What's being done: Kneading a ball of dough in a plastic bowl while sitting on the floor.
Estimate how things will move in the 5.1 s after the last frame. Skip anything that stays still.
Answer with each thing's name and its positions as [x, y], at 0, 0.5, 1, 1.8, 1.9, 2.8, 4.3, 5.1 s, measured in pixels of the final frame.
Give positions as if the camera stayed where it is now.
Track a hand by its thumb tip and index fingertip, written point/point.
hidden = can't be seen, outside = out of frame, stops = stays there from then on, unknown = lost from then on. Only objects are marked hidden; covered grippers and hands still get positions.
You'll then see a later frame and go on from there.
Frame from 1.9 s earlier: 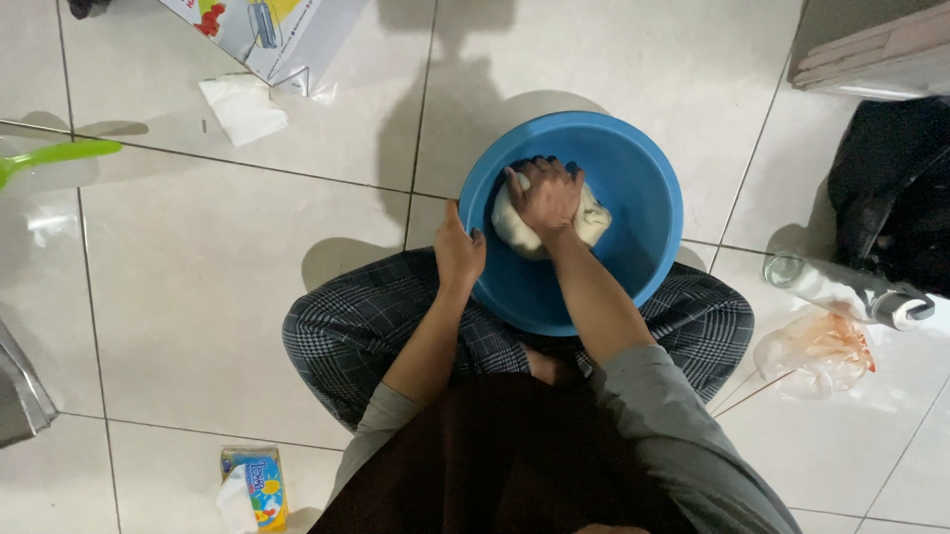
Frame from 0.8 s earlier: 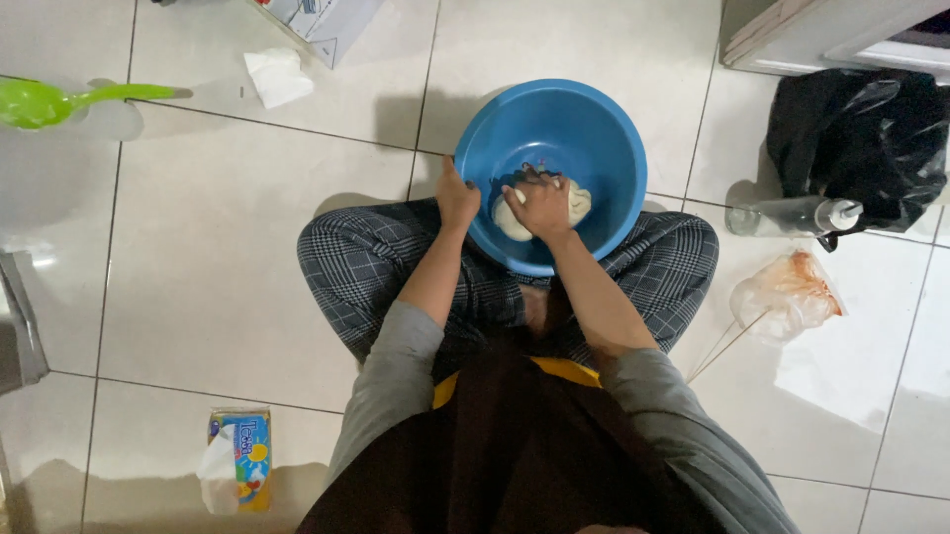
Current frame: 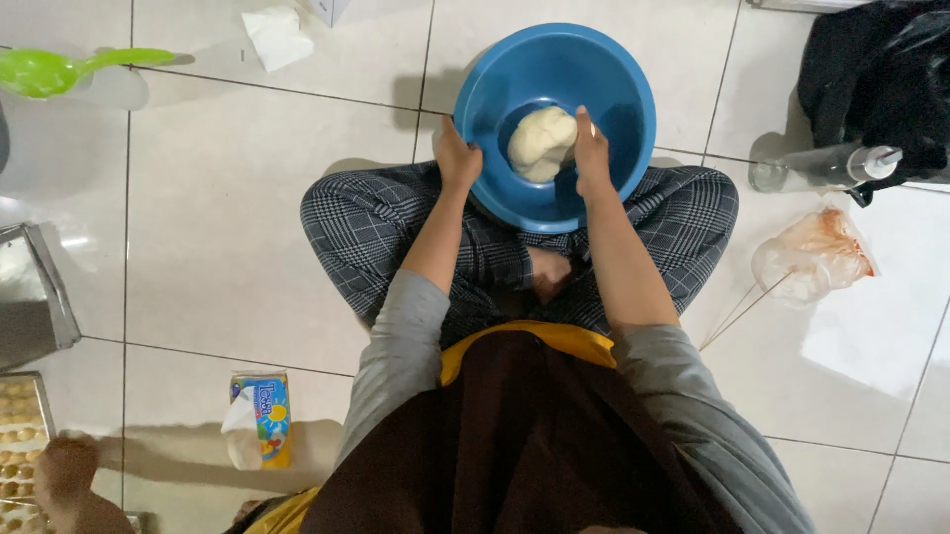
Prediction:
ball of dough: [543, 142] [544, 149] [539, 163] [542, 145] [543, 140] [549, 142] [541, 156] [549, 164]
left hand: [470, 143]/[444, 109] [461, 145]/[454, 122] [468, 141]/[447, 115] [472, 154]/[463, 134] [470, 154]/[463, 133] [477, 155]/[466, 133] [472, 152]/[462, 132] [468, 150]/[454, 127]
right hand: [578, 102]/[577, 118] [572, 84]/[568, 59] [498, 169]/[514, 147] [495, 123]/[513, 123] [498, 113]/[513, 116] [514, 106]/[522, 108] [575, 134]/[570, 149] [512, 175]/[522, 156]

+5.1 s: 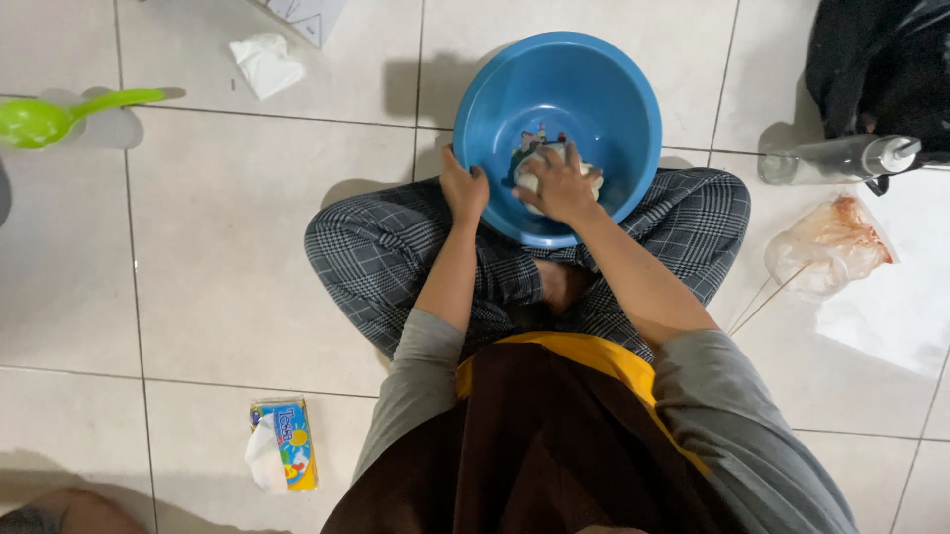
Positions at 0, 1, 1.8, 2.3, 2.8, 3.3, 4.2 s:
ball of dough: [555, 178] [560, 155] [561, 123] [567, 147] [561, 201] [546, 144] [532, 162]
blue plastic bowl: [557, 139] [570, 136] [572, 124] [573, 136] [557, 140] [553, 133] [554, 127]
right hand: [518, 193]/[527, 172] [514, 148]/[534, 131] [523, 81]/[539, 77] [527, 124]/[545, 114] [541, 221]/[552, 201] [532, 176]/[540, 142] [503, 152]/[507, 129]

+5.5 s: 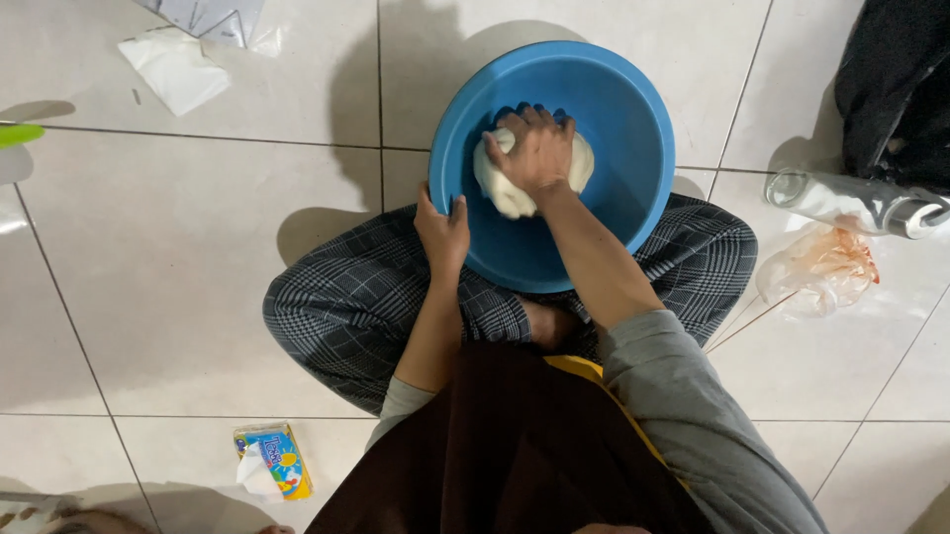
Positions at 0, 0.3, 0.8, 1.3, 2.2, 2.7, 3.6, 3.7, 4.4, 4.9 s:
ball of dough: [533, 169] [532, 148] [537, 150] [540, 171] [528, 235] [517, 181] [504, 189] [507, 192] [506, 183] [512, 149]
blue plastic bowl: [551, 166] [551, 159] [556, 158] [556, 163] [538, 147] [541, 150] [539, 158] [537, 158] [549, 156] [546, 157]
left hand: [456, 193]/[438, 183] [460, 199]/[445, 187] [461, 195]/[450, 182] [459, 181]/[433, 165] [442, 173]/[424, 151] [447, 180]/[430, 156] [450, 186]/[429, 163] [450, 183]/[423, 158] [454, 185]/[436, 170] [448, 191]/[434, 183]
right hand: [484, 138]/[501, 128] [490, 104]/[502, 115] [501, 94]/[508, 103] [506, 128]/[521, 127] [525, 240]/[556, 213] [527, 192]/[549, 177] [486, 161]/[502, 151] [495, 169]/[510, 158] [494, 144]/[506, 152] [497, 80]/[506, 96]

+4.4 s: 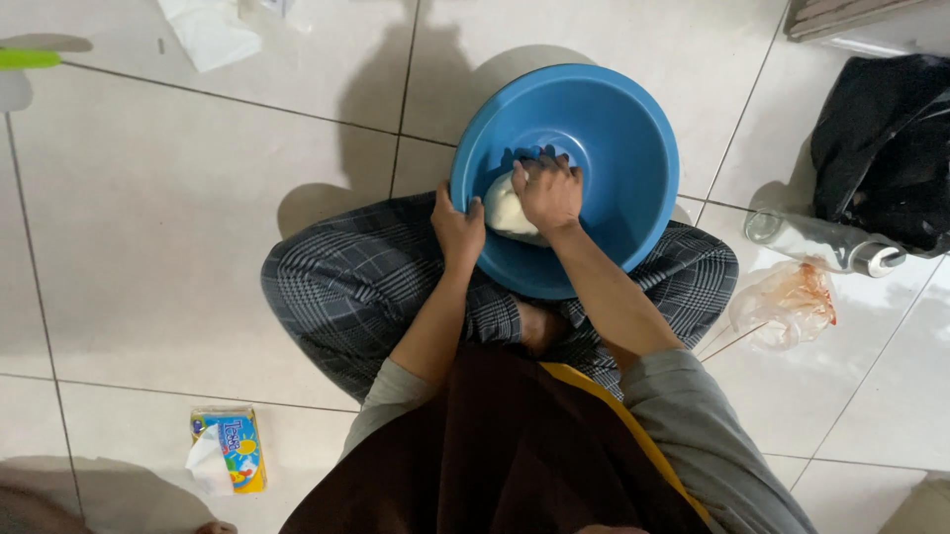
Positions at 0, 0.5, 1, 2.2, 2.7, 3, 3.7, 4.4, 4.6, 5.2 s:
ball of dough: [522, 202] [532, 171] [538, 178] [534, 249] [542, 233] [540, 217] [544, 193] [538, 230] [543, 248] [560, 247]
blue plastic bowl: [564, 181] [561, 182] [563, 177] [547, 167] [562, 186] [564, 189] [563, 198] [543, 180] [534, 171] [539, 196]
left hand: [472, 198]/[456, 183] [467, 203]/[453, 195] [471, 203]/[464, 189] [464, 196]/[436, 177] [483, 126]/[453, 129] [487, 127]/[456, 130] [481, 149]/[451, 149] [463, 130]/[440, 96] [463, 119]/[437, 90] [488, 116]/[449, 116]
right hand: [516, 164]/[525, 173] [526, 106]/[530, 122] [531, 115]/[536, 119] [502, 262]/[535, 222] [496, 236]/[513, 210] [492, 195]/[511, 187] [516, 133]/[523, 142] [498, 226]/[502, 217] [515, 275]/[527, 248] [524, 257]/[562, 217]

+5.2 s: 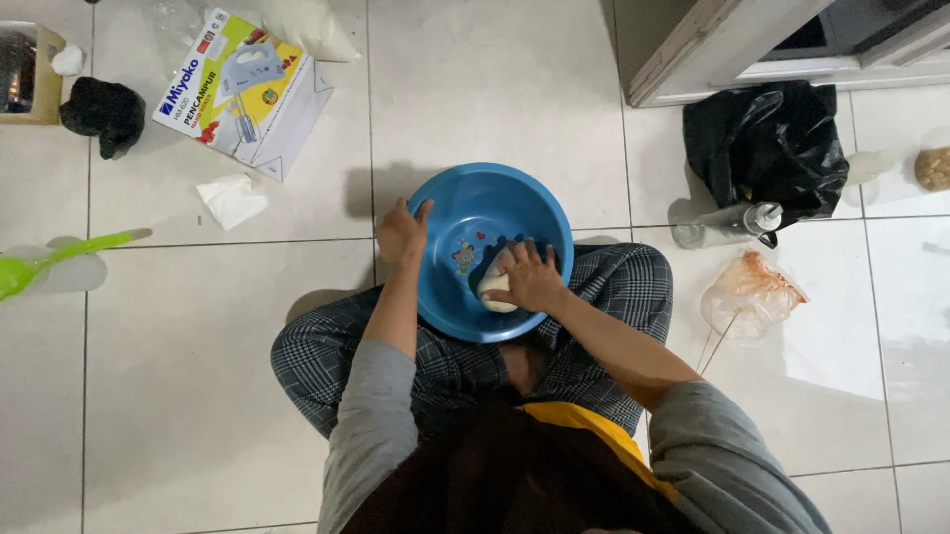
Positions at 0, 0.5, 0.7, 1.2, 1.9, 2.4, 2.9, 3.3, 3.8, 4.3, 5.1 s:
ball of dough: [509, 280] [492, 256] [488, 254] [495, 250] [495, 287] [481, 245] [482, 242] [485, 234] [460, 234] [479, 270] [477, 253]
blue plastic bowl: [487, 252] [496, 252] [499, 256] [505, 249] [492, 237] [490, 226] [490, 226] [488, 222] [491, 223] [490, 224] [495, 229]
left hand: [431, 200]/[407, 210] [435, 196]/[417, 215] [435, 201]/[418, 221] [438, 211]/[409, 208] [418, 223]/[396, 208] [416, 227]/[393, 214] [415, 227]/[398, 217] [410, 222]/[390, 210] [413, 219]/[395, 209] stops
right hand: [482, 294]/[503, 256] [451, 246]/[466, 240] [448, 237]/[462, 232] [451, 233]/[468, 225] [495, 288]/[498, 267] [487, 270]/[470, 269] [481, 247]/[487, 207] [468, 189]/[493, 187] [429, 210]/[438, 217] [476, 268]/[469, 250] [452, 260]/[448, 248]

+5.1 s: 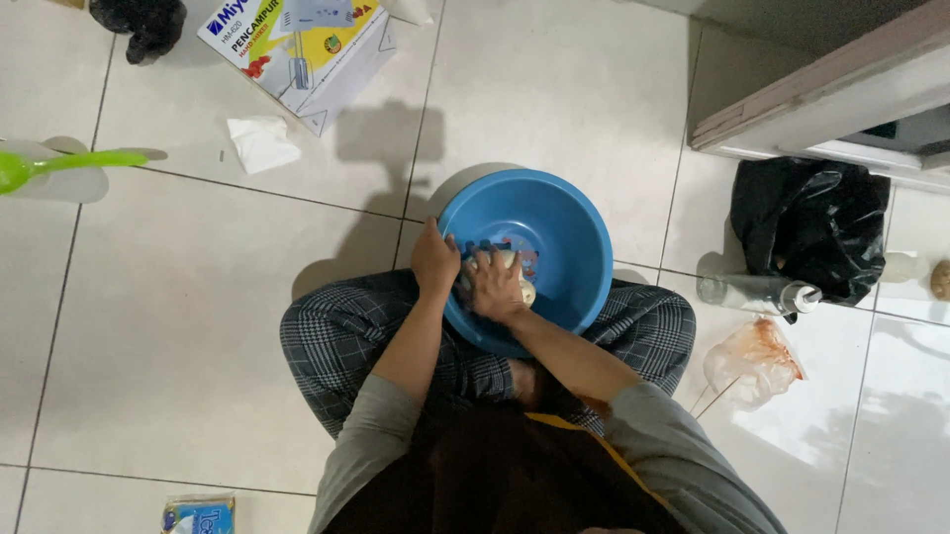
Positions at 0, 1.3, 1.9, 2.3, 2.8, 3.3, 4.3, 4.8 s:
ball of dough: [499, 282] [507, 254] [507, 270] [514, 294] [511, 316] [514, 289] [508, 269] [515, 279]
left hand: [449, 237]/[431, 222] [461, 230]/[446, 214] [452, 230]/[431, 211] [446, 228]/[426, 210] [447, 233]/[427, 215] [454, 232]/[434, 216] [455, 249]/[441, 247] [463, 247]/[446, 230]
right hand: [472, 283]/[470, 269] [488, 211]/[490, 217] [489, 245]/[493, 244] [508, 299]/[510, 296] [503, 314]/[523, 305] [472, 290]/[490, 272] [489, 224]/[496, 231] [500, 237]/[507, 234]

